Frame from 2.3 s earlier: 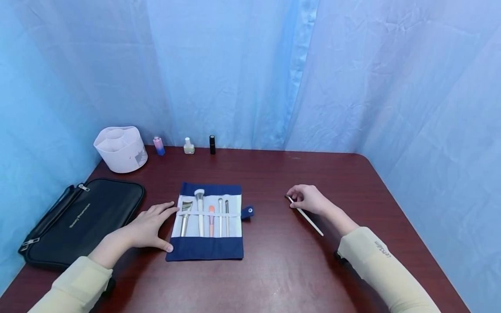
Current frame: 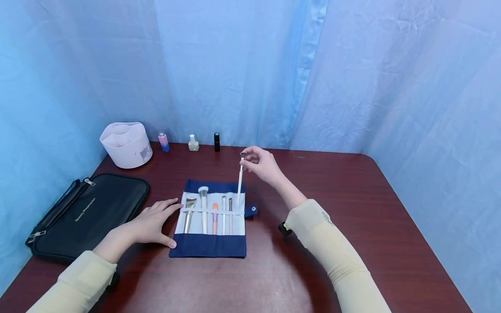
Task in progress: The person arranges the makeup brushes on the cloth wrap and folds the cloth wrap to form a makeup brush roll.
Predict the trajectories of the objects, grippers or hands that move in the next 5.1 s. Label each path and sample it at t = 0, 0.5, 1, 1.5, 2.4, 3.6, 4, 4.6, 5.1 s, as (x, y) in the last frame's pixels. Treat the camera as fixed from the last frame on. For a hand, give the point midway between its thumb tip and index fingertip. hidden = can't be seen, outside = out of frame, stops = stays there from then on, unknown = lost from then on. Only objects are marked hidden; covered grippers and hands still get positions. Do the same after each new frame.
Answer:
thin white makeup brush: (240, 178) (240, 186) (238, 205) (238, 216) (249, 195) stops
navy cloth brush wrap: (211, 217) (211, 217) (211, 217) (211, 217) (211, 218) (234, 218) stops
right hand: (245, 158) (245, 166) (243, 183) (241, 200) (233, 219) (269, 214) (275, 206) (270, 204) (267, 220)

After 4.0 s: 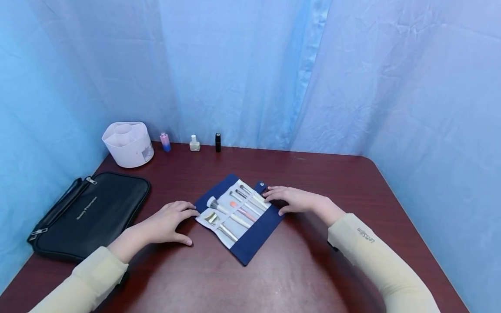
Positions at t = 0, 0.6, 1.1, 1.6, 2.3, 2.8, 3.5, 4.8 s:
navy cloth brush wrap: (237, 217) (236, 218) (236, 217) (237, 216) (244, 218) (243, 217) (244, 209) (243, 203)
left hand: (202, 226) (205, 203) (212, 205) (214, 211) (217, 225) (215, 242) (214, 210) (221, 207)
right hand: (275, 207) (270, 204) (267, 220) (270, 215) (272, 209) (275, 237) (278, 212) (274, 207)

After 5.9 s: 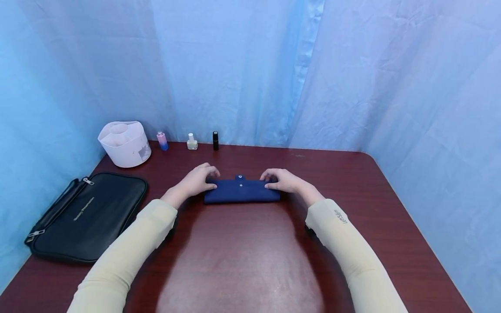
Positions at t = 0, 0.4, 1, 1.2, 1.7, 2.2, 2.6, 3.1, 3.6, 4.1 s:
left hand: (223, 182) (236, 193) stops
right hand: (266, 183) (271, 187) (249, 185) (248, 186) (246, 188) (248, 190) (248, 191) (247, 187) stops

